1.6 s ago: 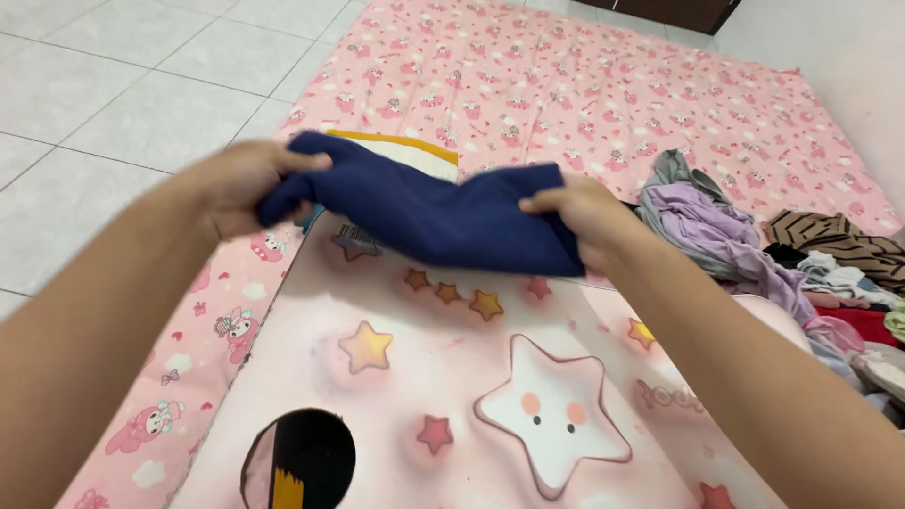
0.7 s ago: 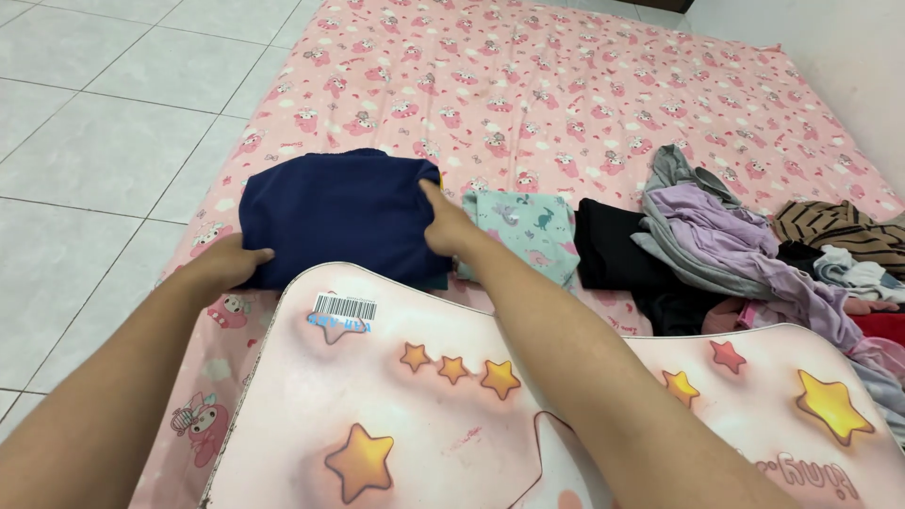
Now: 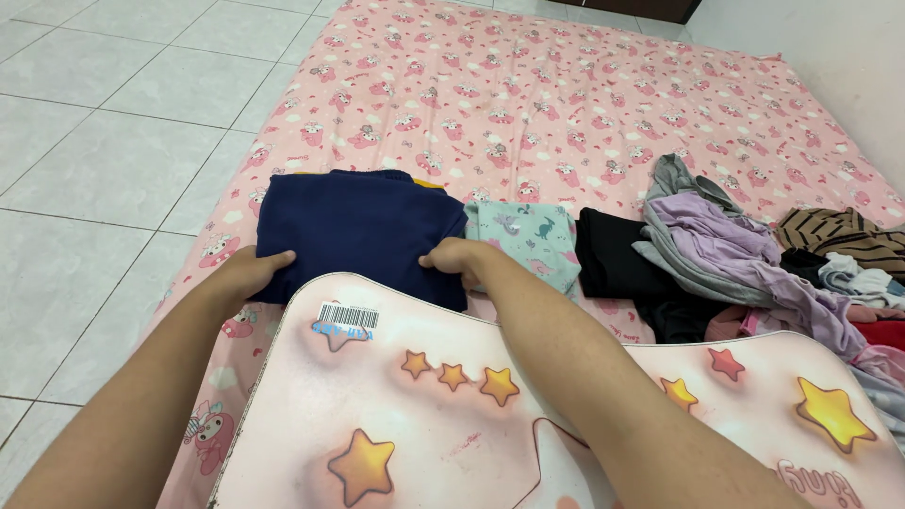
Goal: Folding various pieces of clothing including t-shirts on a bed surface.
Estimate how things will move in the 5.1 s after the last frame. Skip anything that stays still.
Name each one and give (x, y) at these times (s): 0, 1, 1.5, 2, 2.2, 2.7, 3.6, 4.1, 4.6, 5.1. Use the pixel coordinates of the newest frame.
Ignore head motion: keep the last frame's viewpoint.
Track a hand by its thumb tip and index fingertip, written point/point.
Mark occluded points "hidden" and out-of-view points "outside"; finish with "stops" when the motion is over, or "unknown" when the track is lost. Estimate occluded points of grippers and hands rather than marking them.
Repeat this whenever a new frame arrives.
folded navy blue garment: (362, 230) (363, 228) (381, 226) (391, 393) stops
lilac penguin t-shirt: (724, 243) (724, 243) (724, 243) (724, 243) (724, 243) (618, 249) (714, 472) (601, 439) (657, 461) (670, 505)
left hand: (297, 255)/(274, 259) (331, 283)/(339, 236) (353, 285)/(355, 233) (208, 348)/(218, 280) (182, 319)/(187, 266) outside (737, 466)/(747, 379) (611, 493)/(591, 486) (627, 469)/(532, 379) outside
right hand: (423, 259)/(441, 258) (428, 307)/(387, 237) (444, 296)/(395, 236) (428, 302)/(407, 249) (515, 320)/(491, 277) (672, 308)/(715, 295) outside (704, 475)/(699, 458) outside outside

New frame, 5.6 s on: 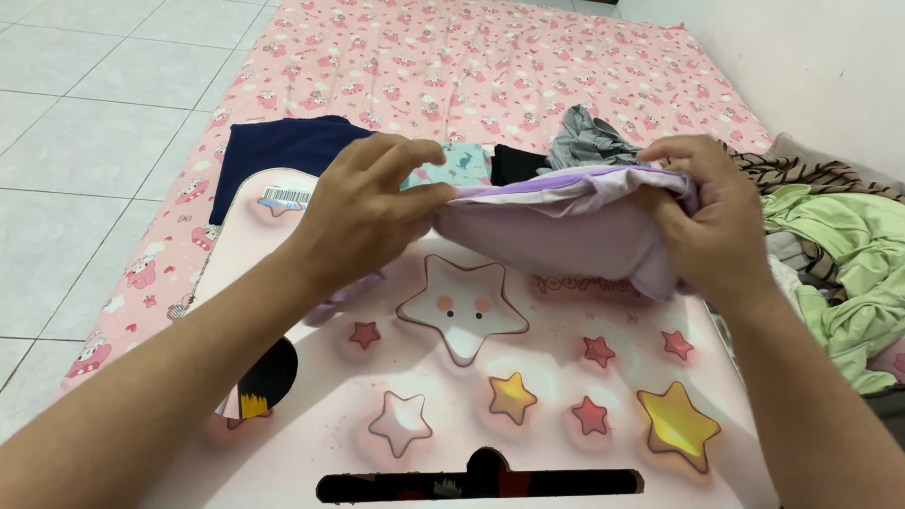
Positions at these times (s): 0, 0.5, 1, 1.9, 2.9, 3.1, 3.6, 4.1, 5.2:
lilac penguin t-shirt: (552, 226) (526, 254) (528, 243) (477, 234) (452, 221) (438, 222) (411, 234) (413, 234) (485, 279)
left hand: (441, 200)/(457, 189) (447, 270)/(437, 263) (343, 187)/(387, 188) (420, 266)/(453, 253) (446, 260)/(460, 260) (444, 256)/(448, 256) (533, 293)/(487, 258) (443, 235)/(460, 234) (412, 246)/(427, 226)
right hand: (649, 195)/(645, 162) (718, 155)/(690, 137) (770, 196)/(757, 191) (552, 325)/(538, 295) (500, 280)/(498, 261) (513, 251)/(509, 252) (510, 217)/(507, 247) (517, 236)/(507, 236) (574, 275)/(573, 259)

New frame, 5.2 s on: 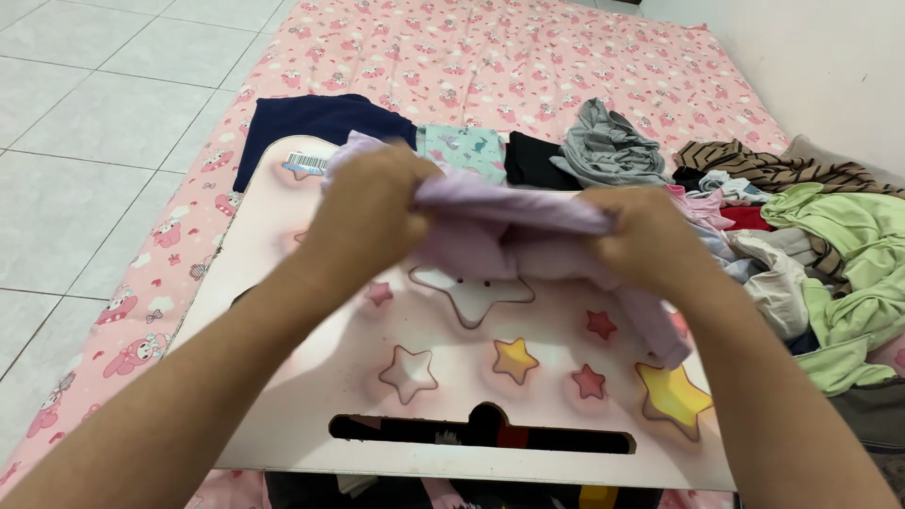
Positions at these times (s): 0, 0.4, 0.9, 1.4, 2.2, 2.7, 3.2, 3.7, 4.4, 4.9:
lilac penguin t-shirt: (495, 223) (491, 211) (556, 213) (493, 240) (495, 243) (515, 268) (523, 272) (525, 251) (520, 269) (514, 252)
left hand: (424, 212)/(440, 193) (426, 214)/(453, 174) (528, 244)/(536, 216) (477, 321)/(485, 307) (485, 281)/(499, 277) (496, 233)/(503, 235) (424, 205)/(456, 189) (408, 222)/(442, 204) (441, 205)/(476, 194) (398, 189)/(412, 170)
right hand: (578, 248)/(578, 232) (653, 205)/(631, 223) (647, 230)/(648, 141) (525, 337)/(528, 311) (556, 258)/(539, 267) (562, 276)/(564, 268) (610, 236)/(601, 227) (604, 274)/(594, 261) (606, 270)/(595, 254) (580, 272)/(596, 235)

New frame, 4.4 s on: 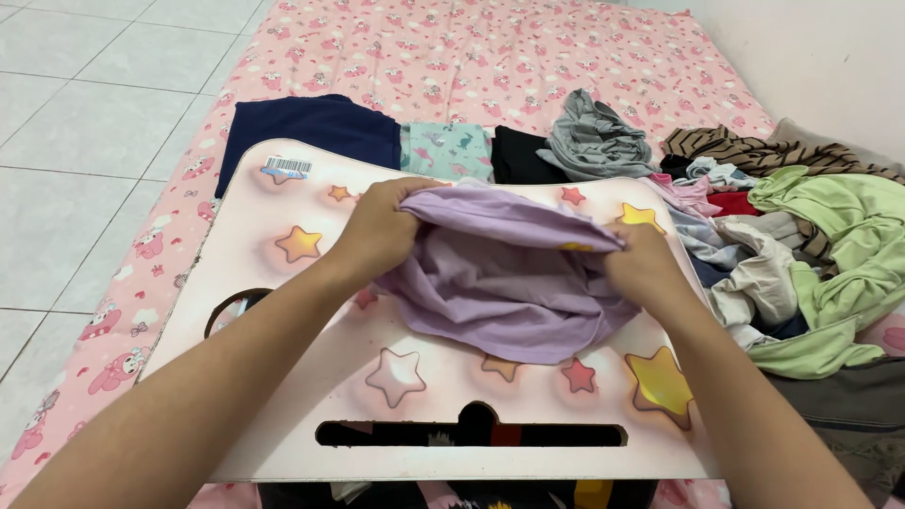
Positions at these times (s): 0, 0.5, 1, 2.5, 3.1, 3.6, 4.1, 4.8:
lilac penguin t-shirt: (509, 269) (502, 252) (522, 258) (477, 256) (491, 275) (462, 300) (502, 296) (479, 227)
left hand: (426, 208)/(461, 195) (382, 194)/(395, 174) (437, 240)/(438, 220) (423, 263)/(431, 238) (319, 295)/(311, 293) (316, 239)/(307, 231) (356, 297)/(354, 286) (402, 251)/(407, 213)
right hand: (597, 266)/(585, 250) (569, 269)/(584, 231) (621, 233)/(611, 212) (604, 305)/(575, 293) (647, 286)/(643, 290) (609, 409)/(629, 399) (663, 338)/(652, 315) (544, 267)/(571, 214)

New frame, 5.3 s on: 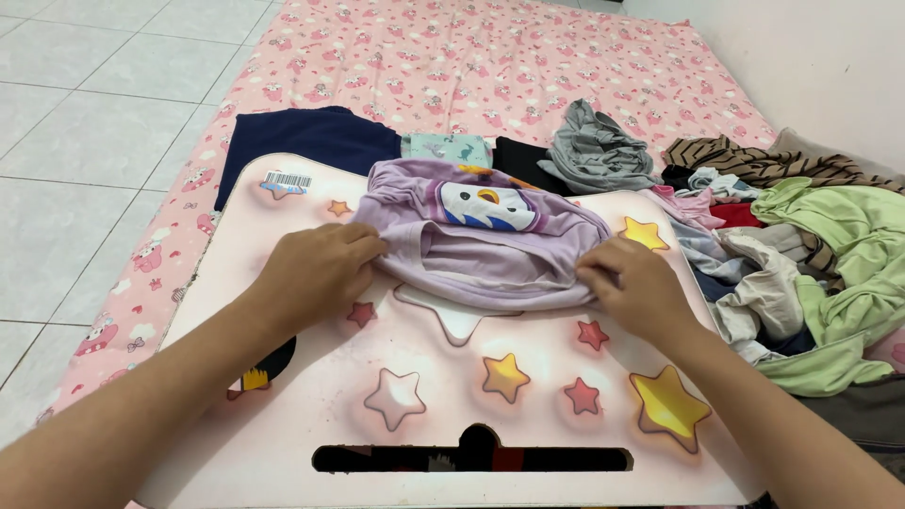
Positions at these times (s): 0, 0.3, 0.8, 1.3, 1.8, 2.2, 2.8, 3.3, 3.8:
lilac penguin t-shirt: (478, 238) (490, 244) (487, 245) (492, 249) (484, 241) (483, 245) (483, 235) (502, 287) (482, 125)
left hand: (370, 264)/(376, 256) (358, 241)/(380, 224) (339, 231)/(359, 216) (349, 241)/(338, 239) (307, 207)/(313, 199) (363, 251)/(356, 246) (337, 235)/(358, 214) (342, 312)/(399, 265) (245, 122)/(233, 36)
right hand: (578, 275)/(579, 271) (616, 231)/(610, 236) (647, 260)/(636, 219) (604, 275)/(634, 200) (663, 217)/(663, 203) (629, 225)/(628, 230) (645, 229)/(640, 216) (696, 215)/(656, 191) (807, 92)/(827, 100)

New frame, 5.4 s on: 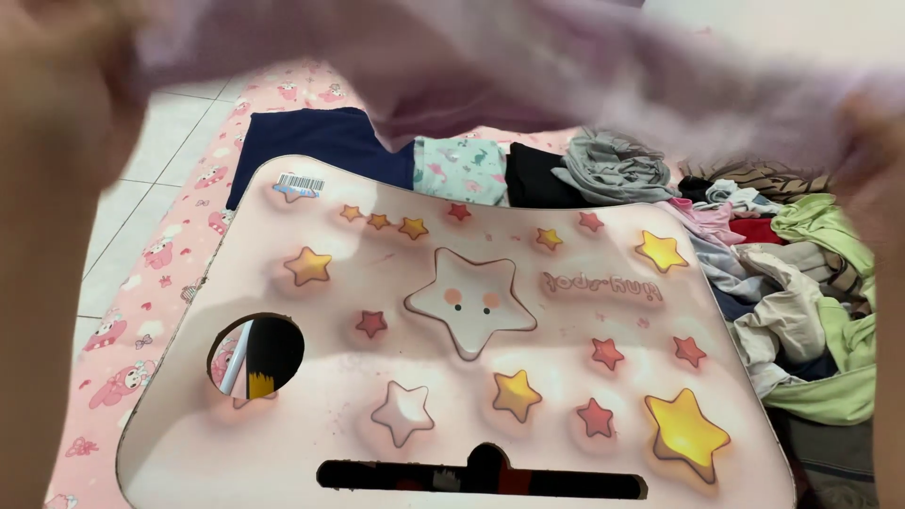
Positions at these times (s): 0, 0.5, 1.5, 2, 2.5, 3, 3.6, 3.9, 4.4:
lilac penguin t-shirt: (488, 64) (469, 255) (467, 257) (464, 255) (469, 259) (466, 265) (468, 269) (469, 266) (474, 257)
left hand: (170, 73)/(177, 7) (398, 289)/(413, 248) (398, 272)/(409, 265) (393, 278)/(407, 279) (385, 297)/(411, 273) (377, 333)/(397, 338) (407, 344)/(407, 339) (416, 357)/(393, 329) (377, 288)/(394, 274)
right hand: (835, 126)/(843, 127) (574, 318)/(577, 268) (501, 302)/(524, 306) (493, 303)/(489, 272) (537, 309)/(523, 275) (549, 332)/(512, 324) (552, 373)/(555, 369) (562, 360)/(555, 354) (599, 334)/(586, 313)

